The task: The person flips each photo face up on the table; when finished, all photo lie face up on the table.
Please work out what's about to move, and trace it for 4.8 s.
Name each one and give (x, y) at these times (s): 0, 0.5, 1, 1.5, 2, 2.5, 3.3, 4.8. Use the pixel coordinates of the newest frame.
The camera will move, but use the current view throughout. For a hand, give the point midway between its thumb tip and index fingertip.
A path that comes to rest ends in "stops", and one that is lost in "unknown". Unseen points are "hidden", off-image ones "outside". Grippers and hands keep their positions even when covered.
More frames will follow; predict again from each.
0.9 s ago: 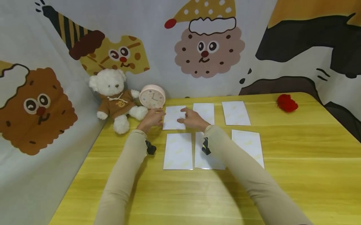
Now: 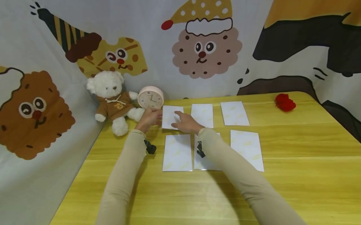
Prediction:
sunflower photo: (173, 117) (173, 115) (174, 113) (173, 113) (175, 111) (173, 106) (174, 117) (173, 117)
left hand: (163, 110) (165, 109) (169, 108) (172, 105) (176, 106) (170, 108) (163, 120) (166, 113)
right hand: (174, 117) (170, 112) (171, 109) (172, 106) (175, 102) (182, 105) (183, 118) (188, 112)

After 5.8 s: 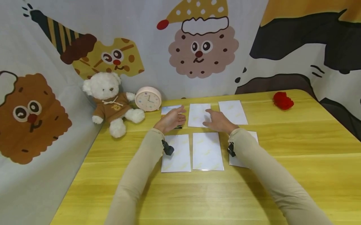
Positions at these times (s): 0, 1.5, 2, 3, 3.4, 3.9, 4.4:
salad bowl photo: (200, 115) (198, 110) (195, 109) (196, 104) (197, 106) (198, 111) (198, 114)
left hand: (186, 109) (193, 108) (196, 103) (187, 109) (187, 111) (188, 115) (187, 117)
right hand: (205, 116) (194, 108) (195, 101) (206, 101) (207, 105) (208, 113) (208, 115)

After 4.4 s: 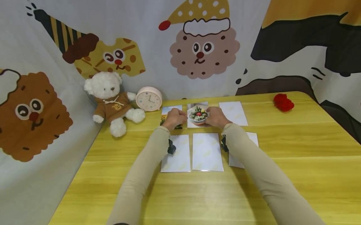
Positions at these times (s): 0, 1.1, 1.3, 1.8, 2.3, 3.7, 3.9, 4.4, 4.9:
yellow ginkgo leaf photo: (234, 114) (234, 114) (234, 114) (232, 114) (232, 114) (229, 111) (229, 110) (228, 108) (225, 104)
left hand: (188, 118) (188, 119) (187, 118) (204, 106) (219, 108) (225, 107) (225, 105) (231, 101) (231, 105)
right hand: (208, 116) (204, 119) (206, 118) (223, 111) (235, 114) (228, 108) (227, 106) (229, 100) (232, 99)

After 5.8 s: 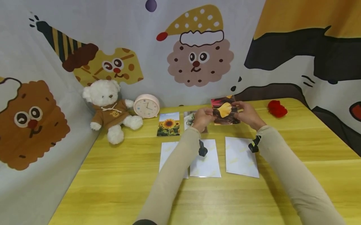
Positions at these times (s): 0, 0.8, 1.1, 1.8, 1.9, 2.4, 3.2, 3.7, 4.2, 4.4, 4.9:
yellow ginkgo leaf photo: (225, 110) (225, 117) stops
left hand: (216, 115) (214, 117) (214, 117) (214, 120) (215, 120) (202, 113) (179, 119) (169, 126) (157, 134) (154, 137) (156, 143)
right hand: (235, 109) (235, 118) (233, 119) (232, 120) (232, 120) (231, 119) (216, 122) (196, 133) (182, 146) (181, 149) (175, 156)

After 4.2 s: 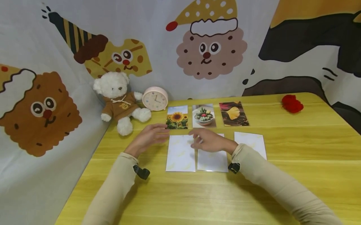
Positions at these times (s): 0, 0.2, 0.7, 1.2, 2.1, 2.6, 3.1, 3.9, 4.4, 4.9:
fruit tart photo: (181, 153) (181, 153) (178, 153) (179, 151) (177, 144) (177, 142) (178, 138) (175, 143) (172, 149) (173, 149)
left hand: (166, 128) (163, 131) (164, 137) (163, 135) (172, 133) (177, 130) (172, 135) (165, 141) (163, 147) (164, 146)
right hand: (191, 141) (189, 144) (183, 150) (176, 147) (173, 137) (174, 131) (184, 131) (185, 139) (182, 150) (185, 154)

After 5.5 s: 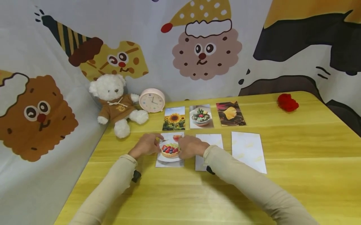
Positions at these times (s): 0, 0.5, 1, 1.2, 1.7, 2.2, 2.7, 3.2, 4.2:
pastry and coffee photo: (210, 153) (210, 153) (210, 153) (210, 153) (210, 153) (207, 150) (202, 145) (198, 141) (196, 135)
left hand: (162, 146) (175, 139) (191, 148) (192, 148) (194, 146) (194, 142) (197, 136) (197, 130) (193, 135)
right hand: (181, 153) (192, 143) (213, 144) (214, 146) (207, 148) (200, 144) (197, 137) (197, 132) (207, 126)

